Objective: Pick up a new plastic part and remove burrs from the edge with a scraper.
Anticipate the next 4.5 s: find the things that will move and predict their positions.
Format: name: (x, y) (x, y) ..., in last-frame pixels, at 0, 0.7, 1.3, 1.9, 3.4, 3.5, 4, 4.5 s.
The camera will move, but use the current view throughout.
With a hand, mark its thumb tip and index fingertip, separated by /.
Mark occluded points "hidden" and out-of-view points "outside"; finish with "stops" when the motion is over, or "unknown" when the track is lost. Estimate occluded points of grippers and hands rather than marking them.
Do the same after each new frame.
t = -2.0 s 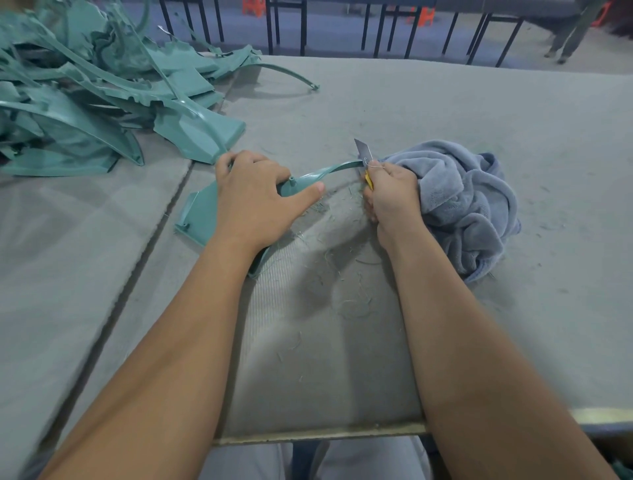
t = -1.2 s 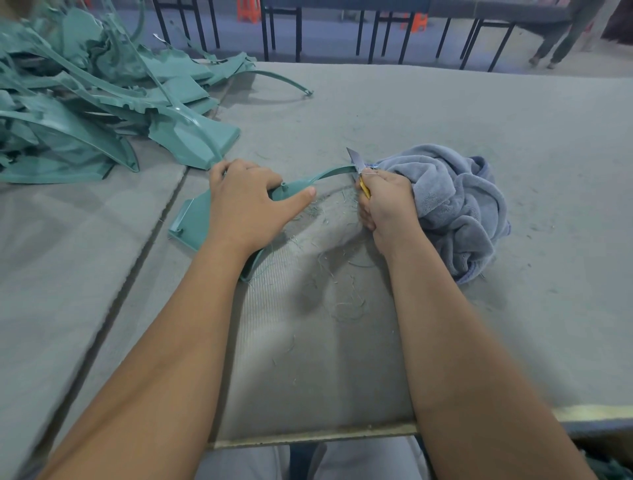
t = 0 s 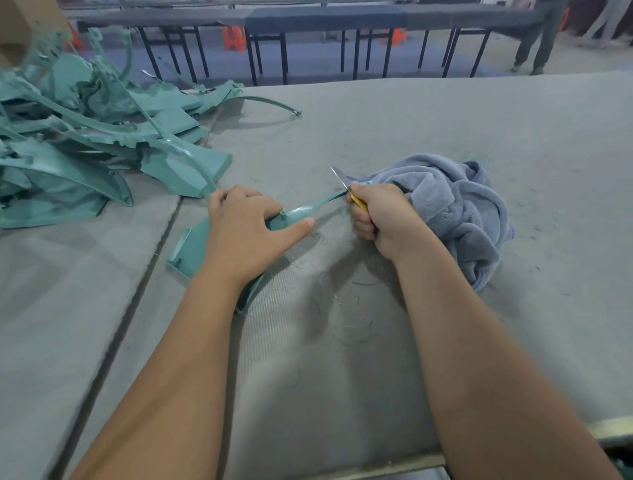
teal plastic panel with a curved arm: (199, 243) (194, 246) (194, 253) (192, 255) (197, 252) (198, 253) (230, 247) (230, 247)
yellow-handled scraper knife: (354, 197) (348, 193) (311, 196) (307, 204) (358, 238) stops
blue-grey cloth: (453, 213) (453, 213) (453, 213) (453, 213) (453, 213) (461, 225) (431, 217) (435, 212)
left hand: (313, 217)/(268, 236) (305, 202)/(261, 227) (289, 210)/(258, 221) (289, 211)/(256, 225) (301, 209)/(268, 234) (300, 208)/(277, 227) (353, 199)/(359, 179) (342, 198)/(354, 191)
right hand: (354, 185)/(352, 201) (350, 161)/(320, 196) (313, 187)/(321, 206) (305, 187)/(315, 208) (351, 191)/(330, 177) (355, 183)/(332, 172) (482, 177)/(469, 166) (407, 228)/(407, 196)

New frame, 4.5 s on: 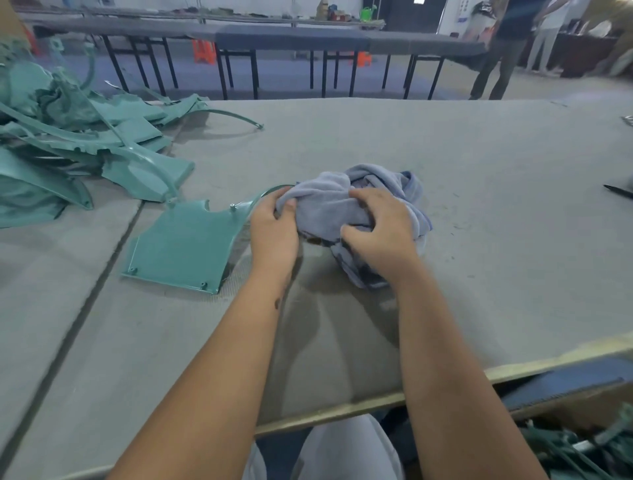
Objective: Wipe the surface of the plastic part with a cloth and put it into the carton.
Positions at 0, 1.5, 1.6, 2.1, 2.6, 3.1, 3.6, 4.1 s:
teal plastic panel with a curved arm: (192, 243) (190, 246) (200, 249) (254, 209) (237, 197) (242, 200) (243, 203) (232, 194)
blue-grey cloth: (361, 210) (357, 223) (359, 224) (370, 219) (355, 218) (360, 219) (366, 218) (367, 222)
left hand: (290, 200)/(301, 195) (174, 234)/(147, 229) (185, 232)/(156, 238) (238, 207)/(238, 196) (210, 192)/(236, 190) (222, 200)/(231, 189) (222, 197)/(230, 186) (204, 184)/(213, 176)
right hand: (345, 225)/(346, 199) (352, 179)/(352, 190) (336, 181)/(335, 201) (322, 174)/(326, 181) (240, 227)/(242, 221) (247, 258)/(249, 254) (264, 239)/(269, 241) (280, 195)/(276, 194)

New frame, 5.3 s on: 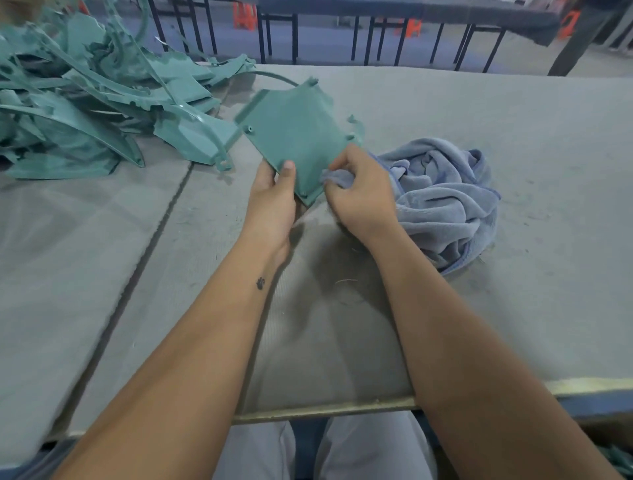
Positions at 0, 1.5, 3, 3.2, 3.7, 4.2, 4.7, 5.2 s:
teal plastic panel with a curved arm: (295, 134) (267, 136) (305, 163) (310, 165) (300, 162) (293, 162) (289, 144) (288, 148)
blue-grey cloth: (437, 201) (439, 202) (439, 196) (440, 197) (431, 199) (427, 199) stops
left hand: (287, 164)/(296, 149) (234, 146)/(250, 139) (304, 184)/(307, 167) (317, 187)/(324, 168) (317, 194)/(325, 183) (317, 199)/(326, 183) (305, 188)/(311, 177) (317, 211)/(326, 187)
right hand: (329, 178)/(332, 175) (361, 155)/(359, 162) (364, 138)/(368, 117) (356, 136)/(351, 124) (326, 133)/(323, 134) (318, 140)/(319, 133) (287, 184)/(285, 190) (283, 175)/(288, 180)

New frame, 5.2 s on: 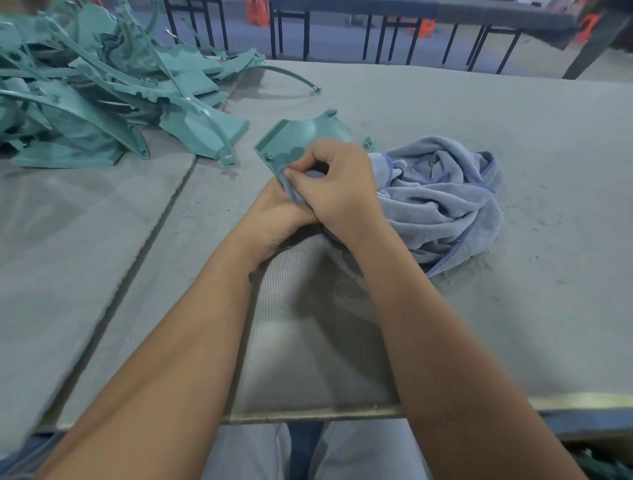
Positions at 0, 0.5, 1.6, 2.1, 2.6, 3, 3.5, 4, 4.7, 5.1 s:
teal plastic panel with a curved arm: (294, 144) (308, 153) (284, 143) (269, 147) (295, 146) (272, 135) (256, 141) (246, 135) (271, 129) (286, 144)
blue-grey cloth: (431, 201) (431, 201) (429, 199) (423, 196) (425, 202) (414, 205) (425, 204) (422, 206) (422, 204) (429, 197)
left hand: (321, 209)/(331, 185) (300, 163)/(315, 161) (313, 171)/(323, 157) (305, 183)/(318, 169) (284, 154)/(285, 142) (251, 139)/(254, 130) (226, 134)/(232, 133) (219, 132)/(223, 125) (242, 135)/(253, 126) (249, 135)/(270, 127)
right hand: (287, 171)/(292, 176) (313, 204)/(329, 214) (303, 132)/(310, 139) (285, 120)/(289, 126) (356, 149)/(358, 153) (395, 141)/(401, 135) (333, 146)/(346, 158) (370, 151)/(362, 160) (366, 134)/(374, 135) (420, 160)/(413, 156)

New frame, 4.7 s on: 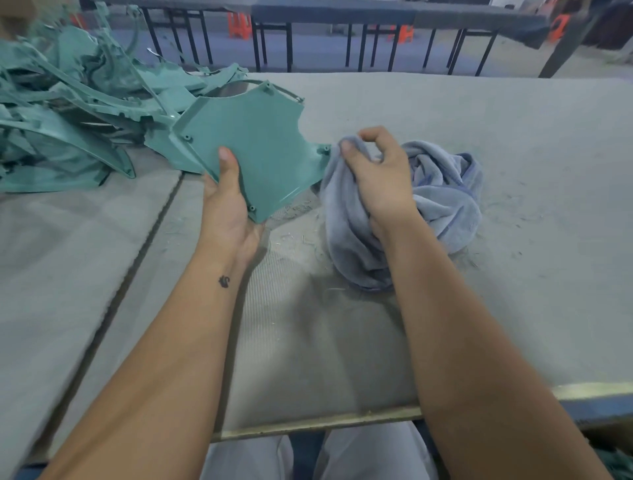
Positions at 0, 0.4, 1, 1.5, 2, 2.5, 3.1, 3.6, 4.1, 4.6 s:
teal plastic panel with a curved arm: (253, 144) (269, 157) (288, 162) (315, 180) (280, 166) (294, 138) (319, 136) (287, 155) (272, 154) (268, 143)
blue-grey cloth: (405, 208) (412, 201) (409, 207) (411, 209) (404, 203) (390, 205) (386, 207) (392, 207) (388, 207) (384, 208)
left hand: (225, 150)/(236, 141) (231, 150)/(252, 141) (258, 164)/(225, 147) (334, 230)/(312, 151) (264, 157)/(276, 161) (248, 140)/(279, 133) (247, 145)/(295, 148) (265, 143)/(299, 127) (240, 144)/(291, 158) (254, 145)/(303, 159)
right hand: (346, 143)/(354, 144) (401, 165)/(394, 162) (380, 152)/(389, 158) (390, 157)/(401, 164) (343, 148)/(348, 141) (268, 172)/(260, 167) (268, 158)/(272, 156) (308, 152)/(308, 146) (283, 183)/(283, 183) (266, 177)/(275, 181)

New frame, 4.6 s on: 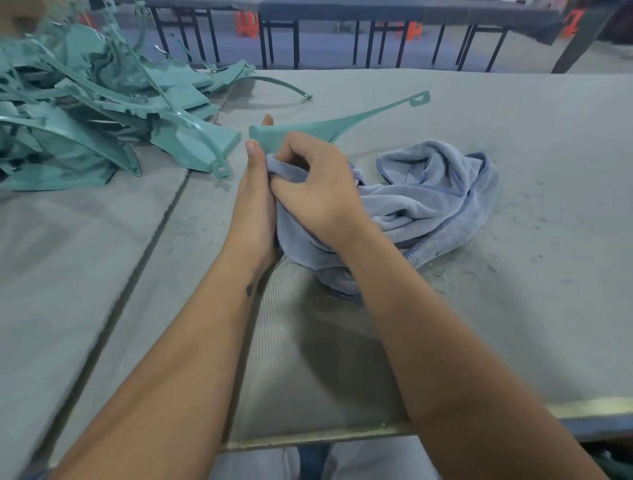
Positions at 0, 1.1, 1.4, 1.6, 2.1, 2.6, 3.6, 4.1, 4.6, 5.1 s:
teal plastic panel with a curved arm: (277, 140) (257, 143) (266, 165) (243, 161) (270, 146) (269, 143) (268, 140) (290, 180) (267, 204) (271, 201)
left hand: (262, 141)/(313, 157) (192, 148)/(253, 132) (198, 154)/(260, 136) (197, 155)/(236, 141) (259, 155)/(284, 153) (283, 185)/(276, 162) (256, 170)/(281, 171) (267, 174)/(273, 167) (239, 160)/(282, 162) (236, 165)/(265, 168)
right hand: (274, 175)/(284, 179) (266, 192)/(264, 195) (342, 161)/(338, 155) (367, 155)/(369, 146) (308, 167)/(321, 163) (339, 138)/(347, 139) (269, 181)/(274, 189) (411, 121)/(427, 121) (257, 176)/(260, 185) (318, 190)/(312, 198)

